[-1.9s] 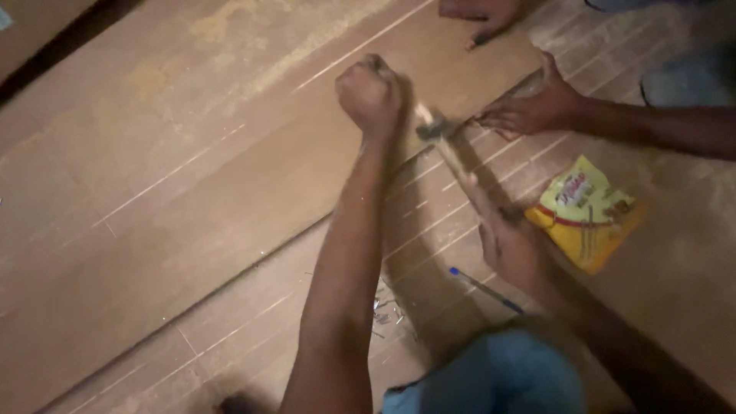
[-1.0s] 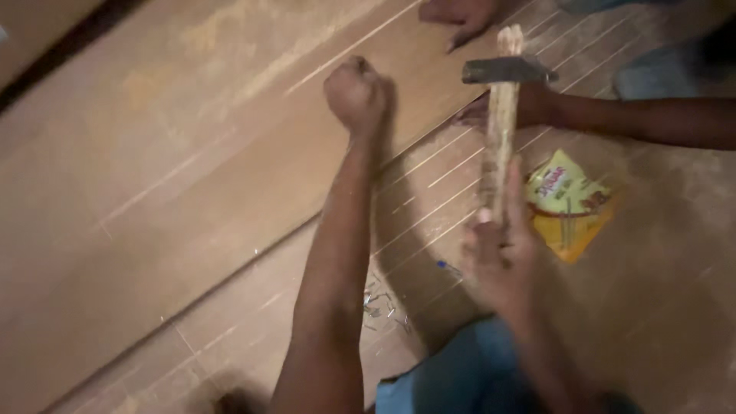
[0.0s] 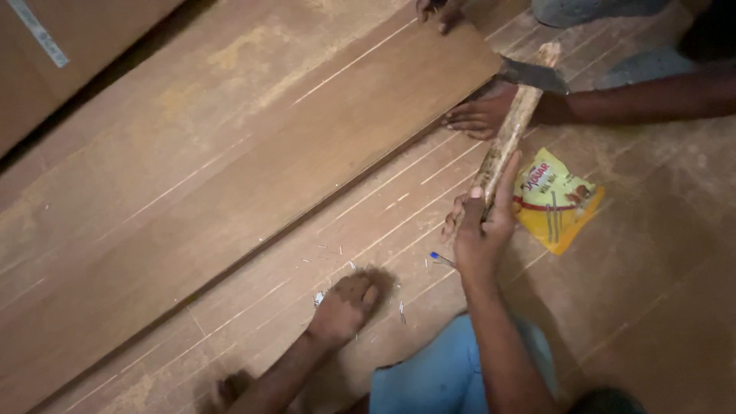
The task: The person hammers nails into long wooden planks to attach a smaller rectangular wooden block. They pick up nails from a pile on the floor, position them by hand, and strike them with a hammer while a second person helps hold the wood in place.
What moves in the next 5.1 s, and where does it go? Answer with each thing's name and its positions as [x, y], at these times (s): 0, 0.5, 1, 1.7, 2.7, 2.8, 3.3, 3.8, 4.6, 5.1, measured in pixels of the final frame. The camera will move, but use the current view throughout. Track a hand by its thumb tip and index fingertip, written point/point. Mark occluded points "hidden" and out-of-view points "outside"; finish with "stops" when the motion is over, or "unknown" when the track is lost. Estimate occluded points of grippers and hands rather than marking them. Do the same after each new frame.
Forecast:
wooden-handled hammer: [509, 138] [523, 141] [542, 138] [517, 148] [523, 143] [523, 141] [507, 90] [499, 98] [549, 125] [543, 135]
left hand: [368, 303]/[375, 283] [386, 286]/[389, 268] [433, 100]/[437, 98] [473, 73]/[474, 69] [474, 72]/[479, 63] [472, 72]/[478, 57] [465, 74]/[469, 51] [466, 74]/[465, 45] [449, 103]/[451, 60] [453, 90]/[448, 59]
right hand: [474, 189]/[519, 154] [484, 187]/[533, 155] [494, 193]/[536, 160] [483, 186]/[527, 157] [484, 185]/[532, 156] [483, 186]/[532, 153] [506, 144]/[527, 87] [499, 153]/[511, 99] [542, 178]/[566, 130] [534, 193]/[558, 148]

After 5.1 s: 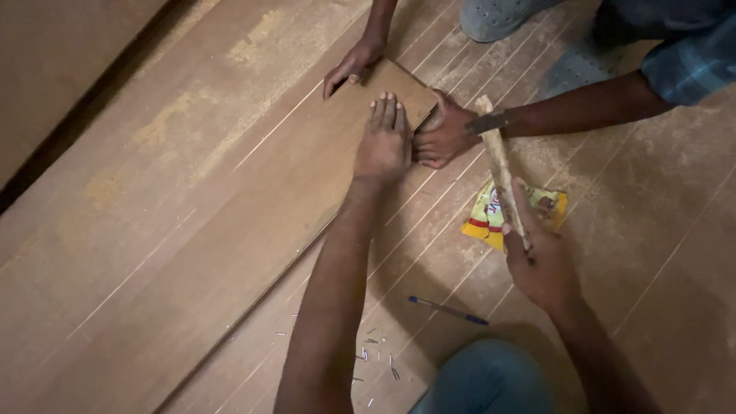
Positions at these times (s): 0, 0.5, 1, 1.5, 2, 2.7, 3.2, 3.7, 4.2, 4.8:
wooden-handled hammer: [501, 170] [504, 163] [465, 143] [472, 113] [451, 123] [464, 164] [471, 170] [480, 169] [463, 139] [493, 110]
left hand: [408, 133]/[397, 104] [420, 134]/[397, 94] [414, 147]/[394, 95] [411, 149]/[390, 98] [410, 142]/[392, 93] [363, 97]/[341, 97] [368, 97]/[347, 108] stops
right hand: [505, 227]/[518, 180] [506, 222]/[521, 174] [479, 197]/[483, 145] [471, 188]/[474, 143] [477, 179]/[468, 126] [449, 227]/[480, 179] [454, 227]/[485, 180] [464, 216]/[493, 171] [482, 198]/[486, 189] [499, 187]/[500, 150]

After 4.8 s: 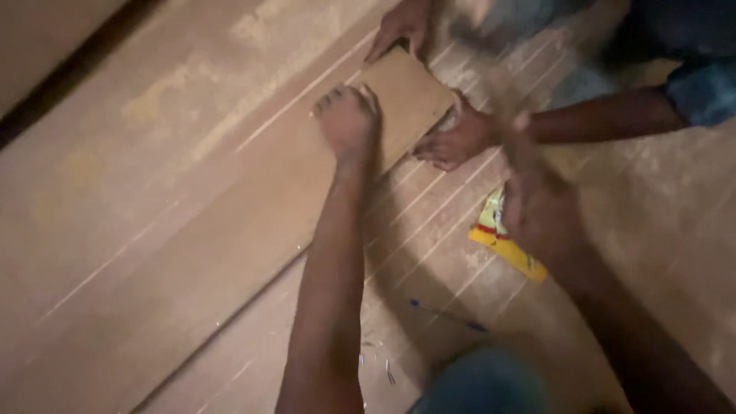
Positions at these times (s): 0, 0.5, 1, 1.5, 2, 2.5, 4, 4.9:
wooden-handled hammer: [504, 109] [473, 135] [489, 92] [504, 96] [463, 136] [499, 105] [464, 157] [492, 167]
left hand: [367, 87]/[350, 96] [365, 87]/[350, 94] [361, 88]/[349, 95] [357, 88]/[347, 96] [358, 85]/[349, 93] [356, 81]/[349, 87] [355, 92]/[350, 92] [353, 85]/[330, 81]
right hand: [503, 188]/[506, 151] [499, 196]/[497, 144] [513, 173]/[515, 142] [503, 188]/[504, 143] [486, 188]/[488, 159] [501, 182]/[513, 139] [455, 214]/[482, 163] [461, 222]/[496, 187]

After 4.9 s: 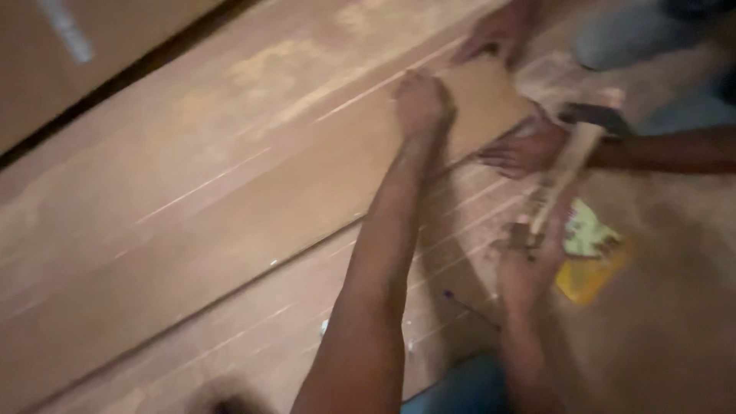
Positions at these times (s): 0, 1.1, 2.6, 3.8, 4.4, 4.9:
wooden-handled hammer: [563, 175] [496, 187] [493, 202] [502, 210] [489, 218] [507, 218]
long wooden plank: [173, 270] [159, 302] [157, 298] [185, 284] [166, 286] [166, 286]
left hand: [440, 80]/[418, 74] [213, 255]/[190, 237] [90, 342]/[65, 316] [122, 324]/[95, 305] [318, 356]/[317, 338] [366, 334]/[365, 312]
right hand: [519, 222]/[563, 195] [489, 211]/[508, 183] [487, 236]/[517, 216] [481, 251]/[499, 242] [477, 236]/[474, 240] [492, 241]/[487, 243]

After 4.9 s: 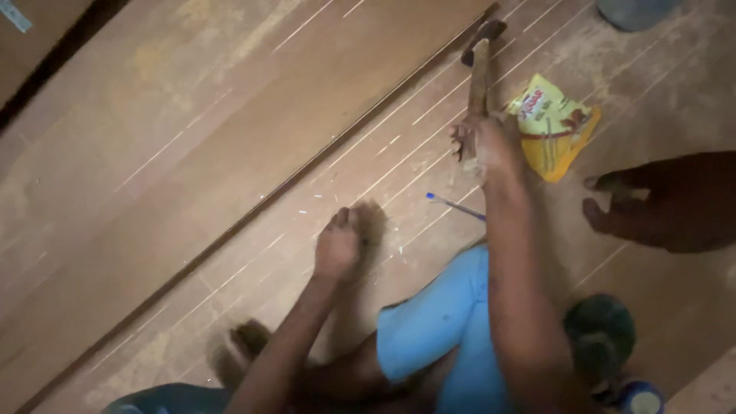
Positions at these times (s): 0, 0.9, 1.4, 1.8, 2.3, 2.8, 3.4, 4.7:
wooden-handled hammer: [478, 90] [517, 35] [468, 61] [467, 66] [464, 54] [470, 62] [502, 31] [561, 171]
left hand: [359, 234]/[355, 215] [429, 45]/[432, 32] [432, 46]/[429, 26] [431, 43]/[429, 26] [430, 45]/[426, 31] [405, 58]/[396, 16] [398, 44]/[388, 11] [360, 66]/[349, 31]
right hand: [466, 118]/[461, 122] [499, 101]/[528, 46] [480, 120]/[484, 56] [478, 121]/[482, 62] [477, 120]/[479, 59] [485, 116]/[493, 56] [486, 108]/[488, 62] [565, 211]/[577, 181]

